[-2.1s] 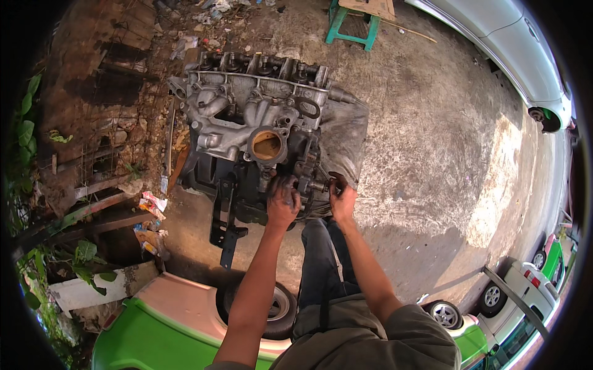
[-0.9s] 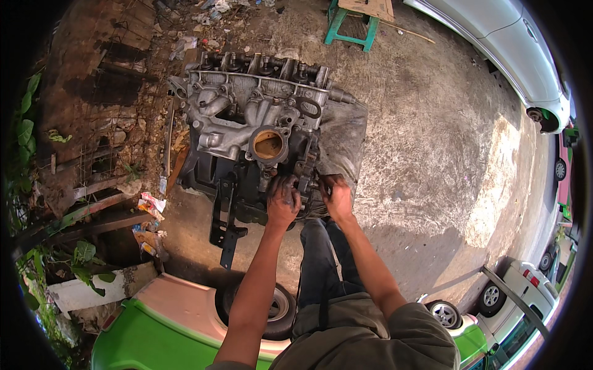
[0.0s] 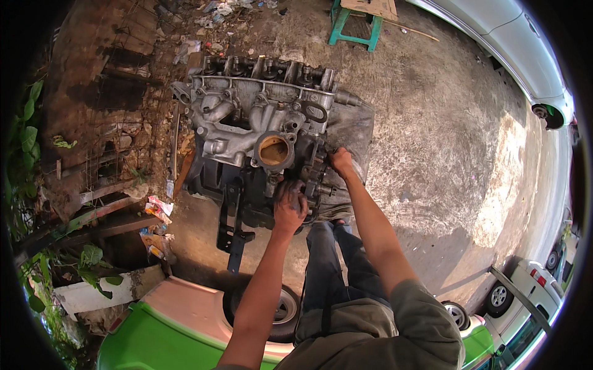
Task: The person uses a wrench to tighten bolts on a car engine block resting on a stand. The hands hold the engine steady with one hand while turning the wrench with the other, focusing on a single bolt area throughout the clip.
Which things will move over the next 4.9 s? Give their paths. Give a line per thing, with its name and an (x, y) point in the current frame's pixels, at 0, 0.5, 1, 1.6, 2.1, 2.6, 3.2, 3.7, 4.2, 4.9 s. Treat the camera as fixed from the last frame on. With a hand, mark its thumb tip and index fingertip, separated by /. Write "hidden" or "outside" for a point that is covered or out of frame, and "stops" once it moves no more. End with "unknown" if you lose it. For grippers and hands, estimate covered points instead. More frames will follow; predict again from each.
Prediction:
small metal wrench: (326, 159) (339, 169) (328, 181) (324, 183) (328, 162) (341, 165) (331, 182) (329, 179) (327, 179) (332, 158)
right hand: (329, 153)/(336, 153) (350, 169)/(346, 167) (336, 186)/(335, 178) (324, 191)/(329, 180) (333, 151)/(334, 153) (342, 153)/(348, 156) (342, 195)/(342, 188) (335, 188)/(336, 182) (333, 185)/(334, 182) (332, 156)/(337, 155)

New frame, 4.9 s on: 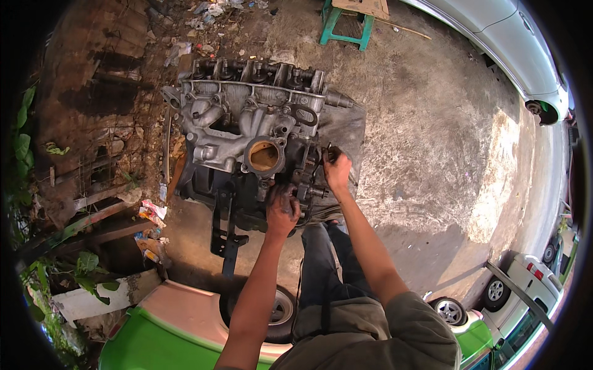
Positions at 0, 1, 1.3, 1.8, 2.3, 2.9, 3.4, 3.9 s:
small metal wrench: (324, 159) (326, 179) (321, 181) (320, 183) (322, 167) (332, 167) (323, 182) (321, 182)
right hand: (324, 157)/(329, 156) (334, 191)/(336, 181) (327, 185)/(328, 181) (326, 186)/(324, 179) (326, 163)/(329, 162) (338, 162)/(340, 164) (330, 190)/(332, 183) (324, 186)/(325, 182)

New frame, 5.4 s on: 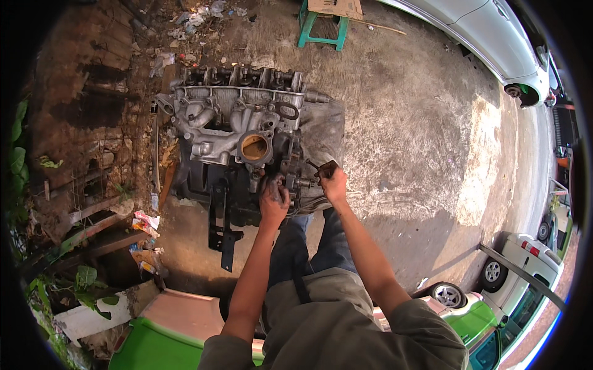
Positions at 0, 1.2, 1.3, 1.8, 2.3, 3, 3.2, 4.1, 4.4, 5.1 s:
small metal wrench: (315, 166) (308, 174) (308, 173) (306, 175) (305, 158) (310, 173) (308, 175) (306, 167) (308, 154) (314, 161)
right hand: (321, 173)/(322, 171) (312, 176)/(312, 173) (312, 176)/(312, 173) (309, 178)/(310, 173) (306, 152)/(312, 152) (320, 179)/(317, 172) (314, 183)/(312, 174) (309, 169)/(311, 162) (308, 148)/(314, 151) (322, 162)/(320, 161)

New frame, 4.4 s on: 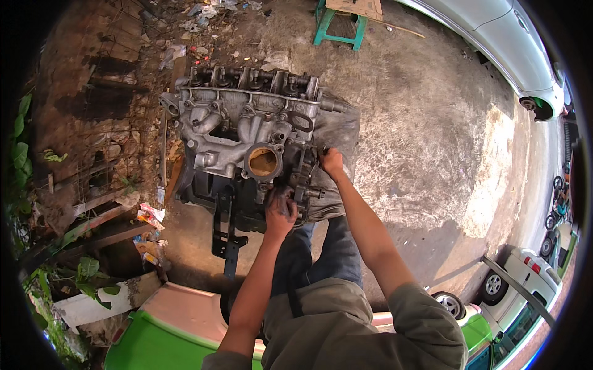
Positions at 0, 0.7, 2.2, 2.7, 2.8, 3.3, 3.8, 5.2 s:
small metal wrench: (320, 159) (326, 168) (319, 182) (316, 185) (316, 184) (317, 166) (322, 166) (316, 189)
right hand: (320, 153)/(325, 156) (334, 170)/(331, 168) (325, 187)/(324, 182) (321, 190)/(320, 183) (320, 191)/(319, 184) (318, 158)/(318, 162) (334, 169)/(330, 167) (317, 193)/(316, 185)

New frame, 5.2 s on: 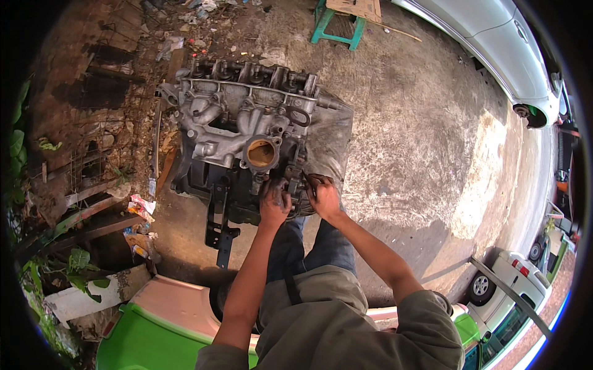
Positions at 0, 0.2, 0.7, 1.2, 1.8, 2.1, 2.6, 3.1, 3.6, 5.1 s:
small metal wrench: (309, 183) (311, 172) (319, 163) (316, 172) (310, 177) (309, 178) (310, 159) (318, 166) (311, 178) (315, 172)
right hand: (310, 187)/(309, 179) (314, 170)/(315, 166) (322, 157)/(323, 156) (324, 174)/(323, 173) (316, 180)/(316, 176) (313, 184)/(313, 177) (312, 150)/(316, 154) (325, 169)/(324, 167) (315, 182)/(315, 178) (323, 174)/(322, 171)

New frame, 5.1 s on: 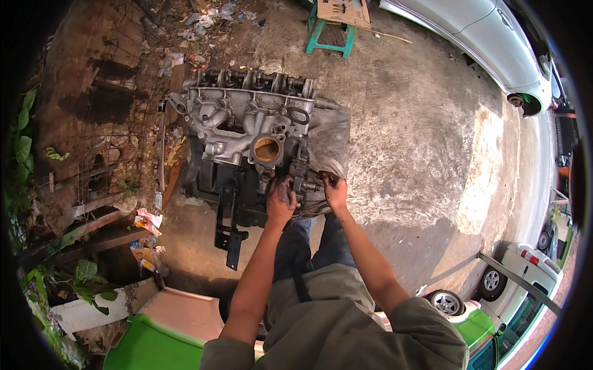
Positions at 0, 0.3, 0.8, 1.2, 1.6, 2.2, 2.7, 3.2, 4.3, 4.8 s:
small metal wrench: (318, 174) (314, 176) (313, 179) (314, 177) (312, 175) (310, 163) (317, 165) (313, 178) (309, 162) (322, 163)
right hand: (326, 175)/(324, 172) (319, 178)/(319, 176) (315, 185)/(314, 181) (320, 179)/(319, 175) (314, 180)/(314, 174) (307, 162)/(311, 164) (328, 171)/(326, 166) (318, 183)/(316, 174) (310, 156)/(313, 157) (326, 157)/(326, 160)

